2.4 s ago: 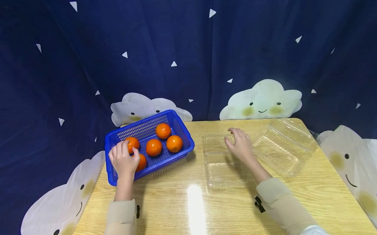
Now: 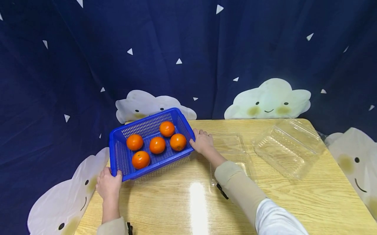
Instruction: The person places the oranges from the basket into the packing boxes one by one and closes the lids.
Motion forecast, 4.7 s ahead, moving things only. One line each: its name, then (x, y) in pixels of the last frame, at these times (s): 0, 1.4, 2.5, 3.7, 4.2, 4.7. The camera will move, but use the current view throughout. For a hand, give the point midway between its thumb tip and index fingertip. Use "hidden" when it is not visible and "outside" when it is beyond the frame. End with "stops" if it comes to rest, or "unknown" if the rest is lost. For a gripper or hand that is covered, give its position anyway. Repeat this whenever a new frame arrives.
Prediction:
orange: (178, 142) (180, 146) (181, 152) (182, 157) stops
orange: (157, 145) (159, 146) (161, 149) (162, 152) stops
left hand: (117, 171) (115, 166) (115, 160) stops
right hand: (194, 135) (195, 140) (196, 150) (197, 160) stops

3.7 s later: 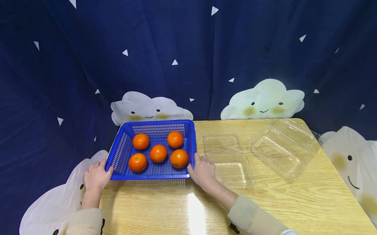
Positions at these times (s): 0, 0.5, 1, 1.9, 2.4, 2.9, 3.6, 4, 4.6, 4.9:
right hand: (194, 161) (194, 162) (194, 163) (196, 161) (214, 158) (240, 156) (250, 163) (249, 165) stops

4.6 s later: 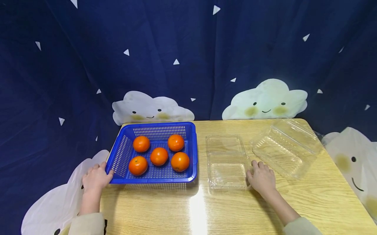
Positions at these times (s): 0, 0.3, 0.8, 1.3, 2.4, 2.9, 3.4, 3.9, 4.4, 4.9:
orange: (180, 162) (180, 162) (180, 162) (180, 162) (180, 162) (180, 162) (181, 161) (181, 162) (180, 159) (178, 152)
left hand: (111, 167) (112, 164) (137, 153) (161, 152) (185, 158) (188, 160) (189, 161) (189, 161) (188, 159) (185, 151)

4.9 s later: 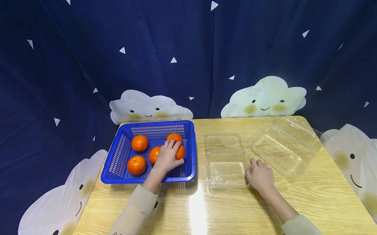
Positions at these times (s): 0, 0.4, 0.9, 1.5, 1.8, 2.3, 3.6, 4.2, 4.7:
orange: (176, 151) (179, 148) (189, 146) (206, 147) (214, 151) (222, 159) (234, 166) stops
left hand: (184, 150) (186, 146) (196, 144) (213, 145) (220, 151) (228, 159) (240, 167) (243, 168) (244, 168)

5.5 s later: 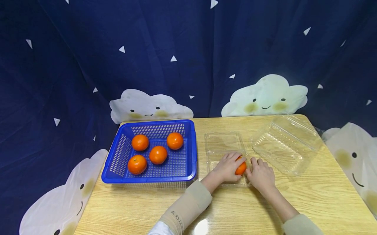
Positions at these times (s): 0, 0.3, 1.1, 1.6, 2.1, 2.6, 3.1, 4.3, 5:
left hand: (245, 167) (245, 164) (237, 156) (226, 150) (209, 147) (189, 146) (178, 146) (167, 150) (166, 151)

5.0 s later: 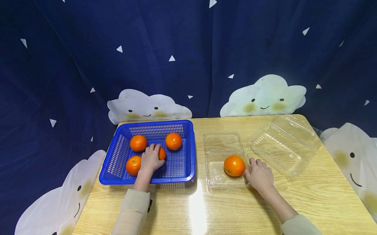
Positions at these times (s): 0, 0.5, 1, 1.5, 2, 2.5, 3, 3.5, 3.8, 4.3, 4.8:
orange: (157, 155) (157, 155) (157, 154) (160, 152) (165, 149) (168, 148) (173, 146) (179, 146) (183, 145) (189, 147) (196, 148)
left hand: (164, 152) (164, 152) (165, 151) (167, 150) (171, 148) (174, 146) (178, 145) (183, 145) (188, 145) (194, 146) (201, 148)

